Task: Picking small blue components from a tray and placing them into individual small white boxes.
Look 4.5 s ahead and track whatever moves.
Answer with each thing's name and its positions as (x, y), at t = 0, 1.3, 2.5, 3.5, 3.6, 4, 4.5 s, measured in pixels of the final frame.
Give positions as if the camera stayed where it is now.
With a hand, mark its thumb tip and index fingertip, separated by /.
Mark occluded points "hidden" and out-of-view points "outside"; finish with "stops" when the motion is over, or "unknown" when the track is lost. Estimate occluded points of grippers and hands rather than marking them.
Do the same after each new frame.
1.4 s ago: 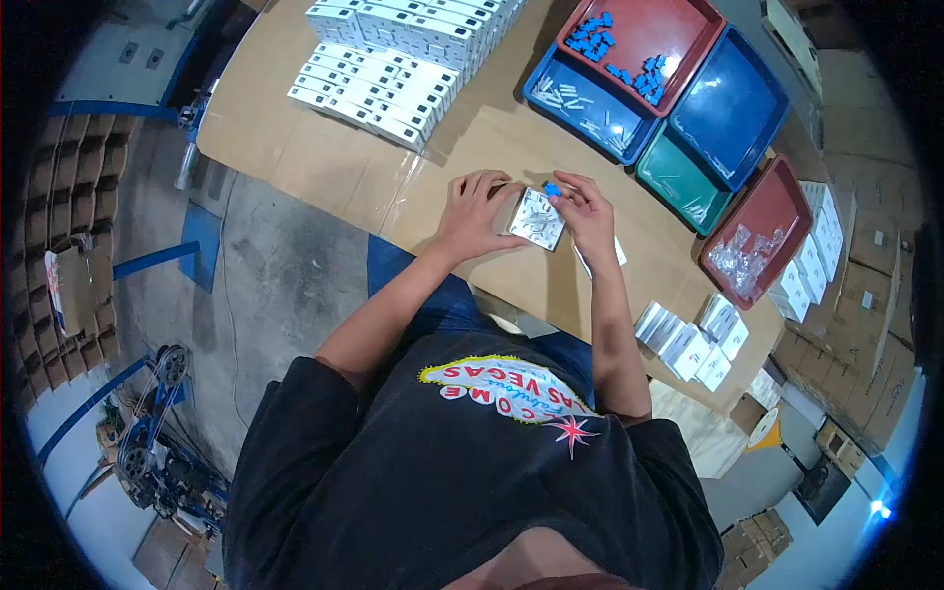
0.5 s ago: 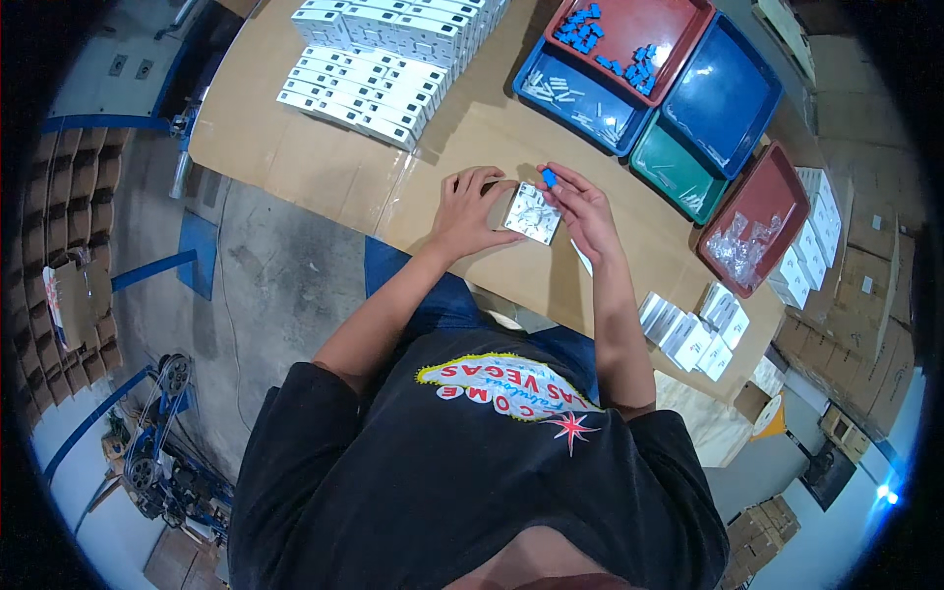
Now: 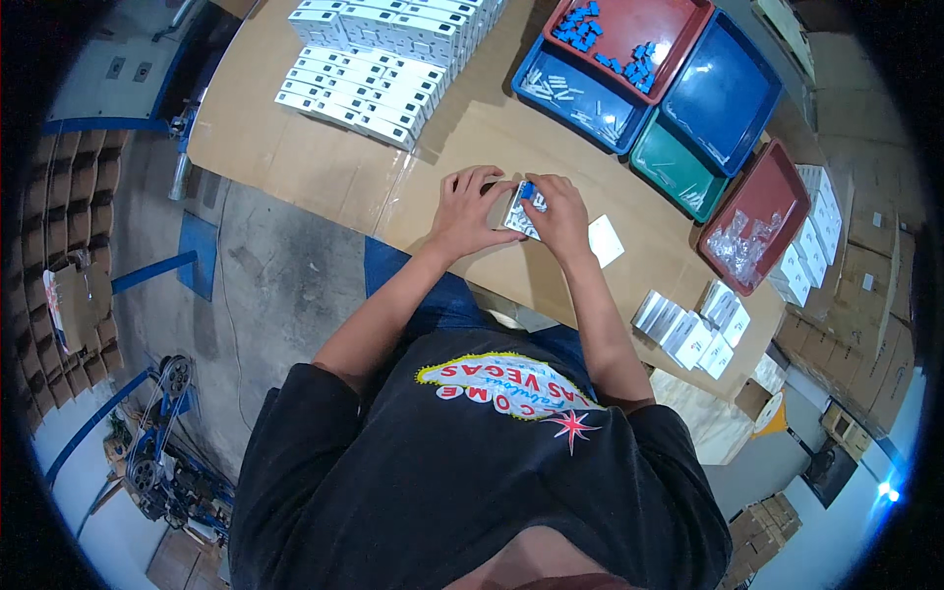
small blue connector: (527, 190) (528, 192) (523, 189) (519, 211) stops
white plastic box base: (522, 212) (520, 214) (532, 210) (527, 234) stops
white box lid with logo: (605, 242) (605, 242) (633, 277) (702, 289) (701, 287) (702, 264) (722, 251)
left hand: (520, 235)/(515, 184) (521, 238)/(514, 189) (516, 235)/(517, 179) (509, 208)/(535, 218) (508, 207)/(535, 217) stops
right hand: (528, 203)/(529, 182) (528, 204)/(532, 184) (598, 251)/(612, 242) (634, 246)/(635, 227) (634, 246)/(634, 229) (633, 237)/(635, 223) (644, 225)/(645, 208)

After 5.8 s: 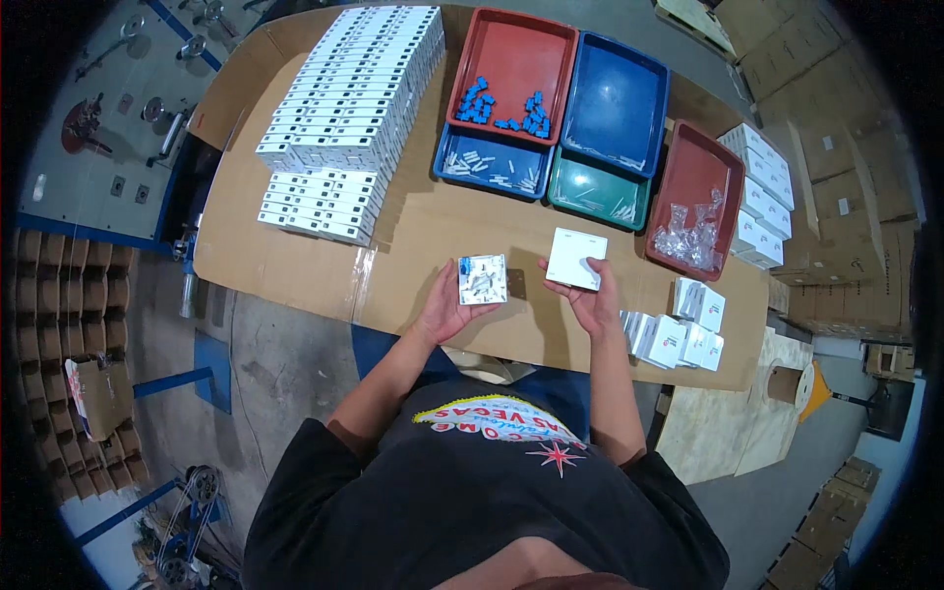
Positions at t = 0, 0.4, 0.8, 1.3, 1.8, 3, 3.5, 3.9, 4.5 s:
small blue connector: (465, 265) (468, 245) (480, 251) (486, 259) (489, 256) hidden hidden hidden hidden
white plastic box base: (482, 279) (491, 260) (503, 263) stops
white box lid with logo: (575, 260) (578, 259) (548, 264) (524, 270) (515, 266) stops
left hand: (450, 259)/(485, 258) (446, 241)/(486, 231) (462, 241)/(496, 232) (473, 249)/(510, 231) (475, 254)/(511, 236) (483, 259)/(515, 243) unknown
right hand: (588, 258)/(565, 244) (610, 246)/(560, 233) (528, 301)/(561, 227) (499, 287)/(541, 244) (489, 283)/(536, 243) (490, 287)/(534, 251) stops

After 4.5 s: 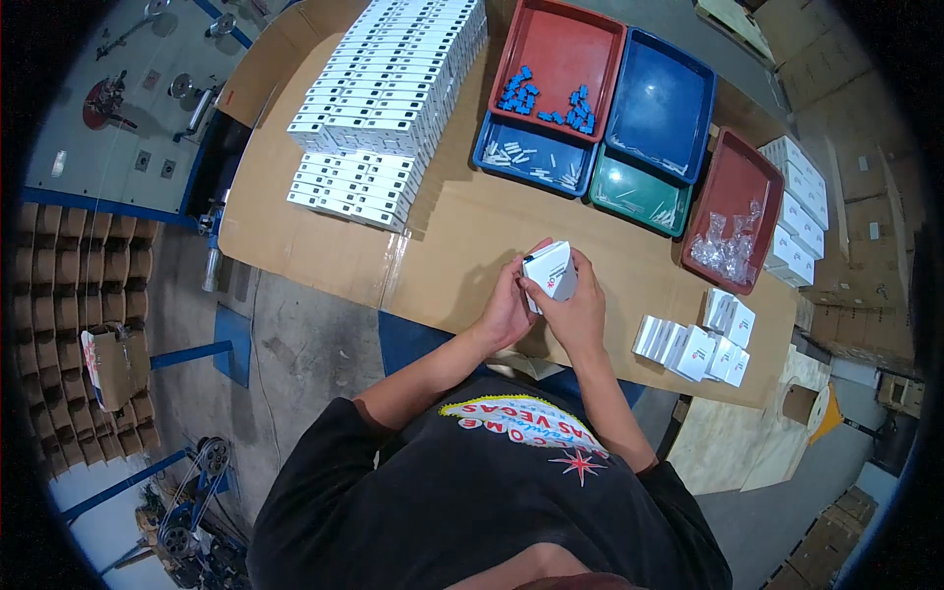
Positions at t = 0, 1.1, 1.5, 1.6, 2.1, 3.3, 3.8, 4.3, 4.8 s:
white plastic box base: (537, 257) (541, 253) (542, 253) (542, 253) (544, 252) (529, 248) (549, 265) (532, 296) (554, 281)
white box lid with logo: (550, 273) (553, 272) (553, 273) (554, 273) (552, 274) (527, 278) (546, 296) (560, 302) (649, 275)
left hand: (520, 254)/(551, 242) (522, 250)/(554, 233) (523, 252)/(555, 235) (523, 252)/(555, 235) (525, 255)/(555, 238) (486, 245)/(525, 244) (527, 272)/(546, 249) (533, 263)/(569, 251) (525, 248)/(565, 237)
right hand: (526, 284)/(571, 253) (527, 286)/(575, 251) (528, 286)/(576, 252) (526, 285)/(574, 252) (529, 285)/(572, 253) (542, 304)/(535, 285) (552, 318)/(601, 268) (559, 338)/(579, 261) (689, 298)/(632, 235)

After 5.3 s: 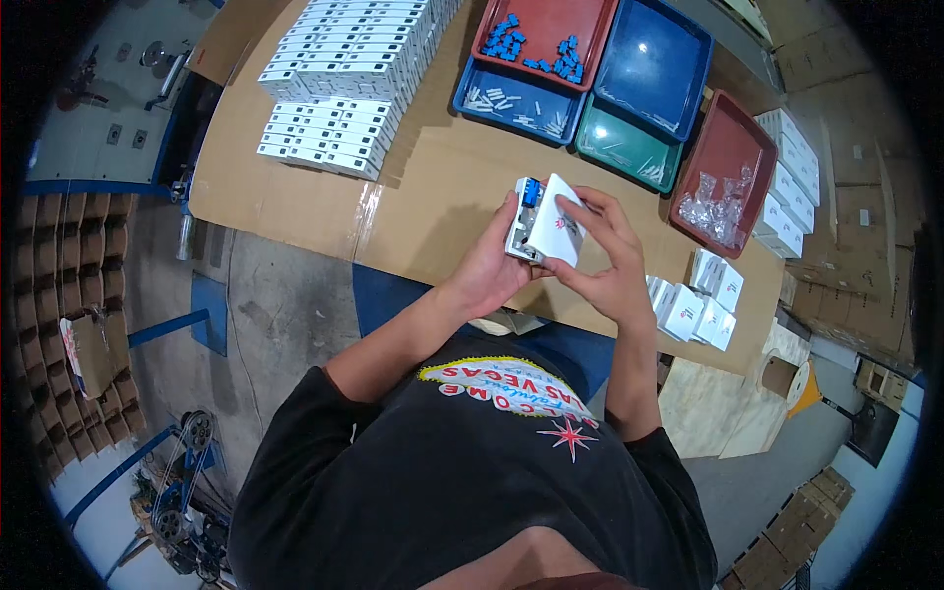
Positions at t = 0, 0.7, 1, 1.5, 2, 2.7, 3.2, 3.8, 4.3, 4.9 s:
white plastic box base: (525, 221) (520, 213) (525, 221) (520, 215) (523, 216) (521, 215) (520, 204) (522, 180) (540, 225) (488, 203)
white box lid with logo: (558, 221) (546, 226) (558, 222) (545, 226) (548, 227) (546, 226) (546, 224) (511, 219) (505, 219) (494, 237)
left hand: (508, 192)/(555, 194) (510, 195)/(551, 198) (510, 193)/(556, 199) (509, 196)/(551, 199) (514, 197)/(553, 200) (513, 196)/(552, 199) (521, 209)/(545, 203) (485, 216)/(503, 205) (480, 213)/(521, 206) (469, 243)/(505, 204)
right hand: (553, 265)/(563, 201) (543, 270)/(544, 213) (552, 264)/(554, 208) (539, 269)/(543, 213) (546, 270)/(546, 214) (543, 269)/(544, 213) (540, 268)/(541, 212) (528, 255)/(528, 239) (515, 270)/(536, 237) (517, 270)/(528, 238)

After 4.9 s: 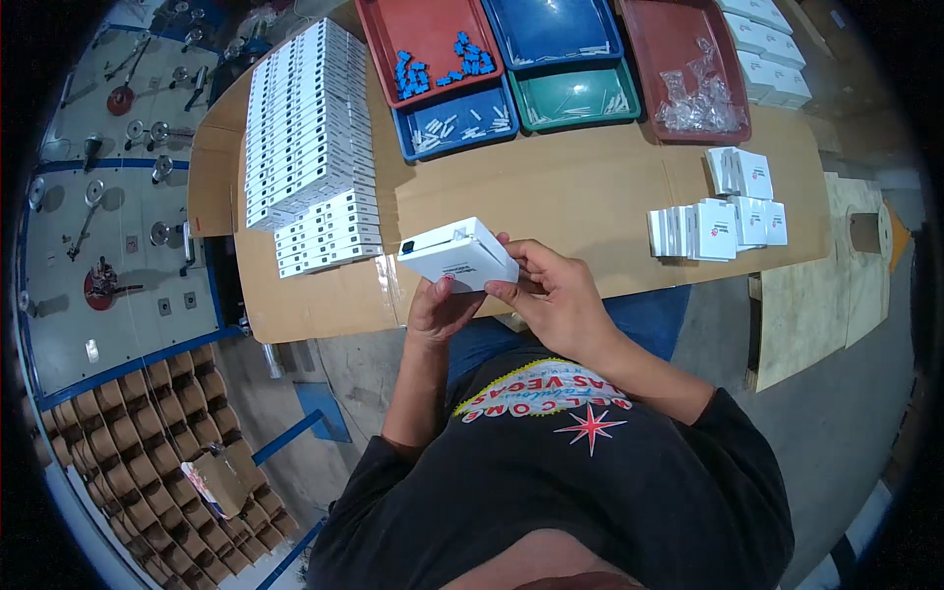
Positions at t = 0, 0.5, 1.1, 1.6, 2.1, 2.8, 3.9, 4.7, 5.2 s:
white plastic box base: (443, 240) (429, 253) (486, 269) (514, 256) (514, 258) (517, 258) (521, 241) (510, 253) (459, 282)
white box lid with logo: (463, 265) (447, 275) (488, 285) (515, 273) (515, 275) (519, 275) (521, 241) (488, 262) (468, 275)
left hand: (442, 283)/(471, 226) (424, 297)/(455, 242) (474, 304)/(489, 252) (493, 296)/(478, 239) (480, 281)/(482, 249) (488, 278)/(485, 244) (509, 243)/(505, 224) (520, 274)/(494, 244) (484, 301)/(435, 275)
right hand: (491, 286)/(492, 251) (481, 292)/(485, 264) (504, 293)/(494, 249) (533, 282)/(529, 242) (530, 286)/(528, 243) (532, 282)/(531, 240) (536, 228)/(543, 203) (528, 251)/(521, 235) (515, 291)/(505, 271)

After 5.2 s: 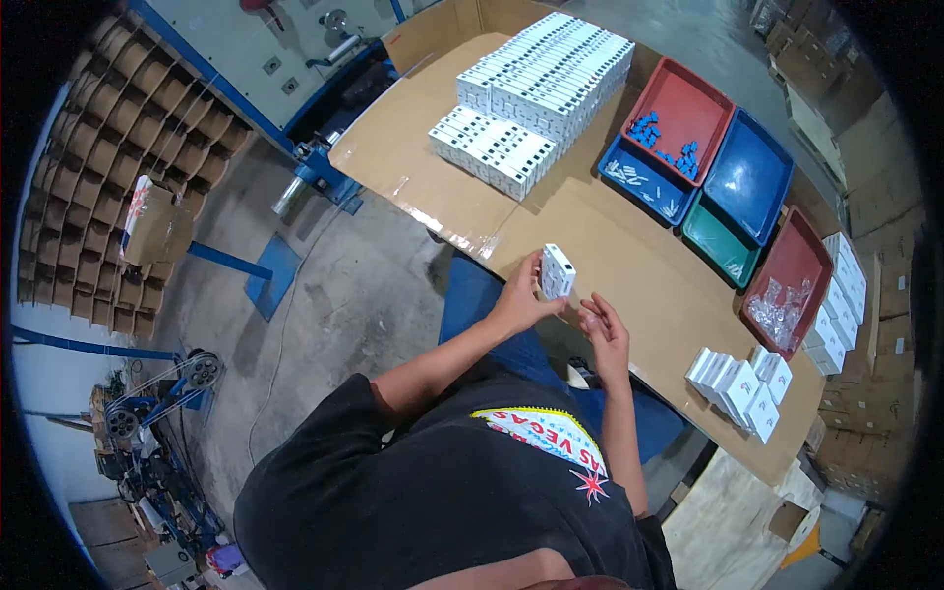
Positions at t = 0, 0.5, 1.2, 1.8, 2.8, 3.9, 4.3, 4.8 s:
white plastic box base: (556, 273) (515, 185) (498, 116) hidden hidden hidden hidden hidden
white box lid with logo: (568, 274) (527, 184) hidden hidden hidden hidden hidden hidden
left hand: (562, 302)/(542, 253) (528, 210)/(495, 166) (487, 292)/(470, 267) unknown
right hand: (588, 316)/(589, 298) (586, 282)/(590, 270) (486, 117)/(496, 113) (489, 109)/(499, 104) (563, 237)/(565, 238) (672, 358)/(668, 353) (732, 410)/(731, 405) (758, 437)/(753, 437)

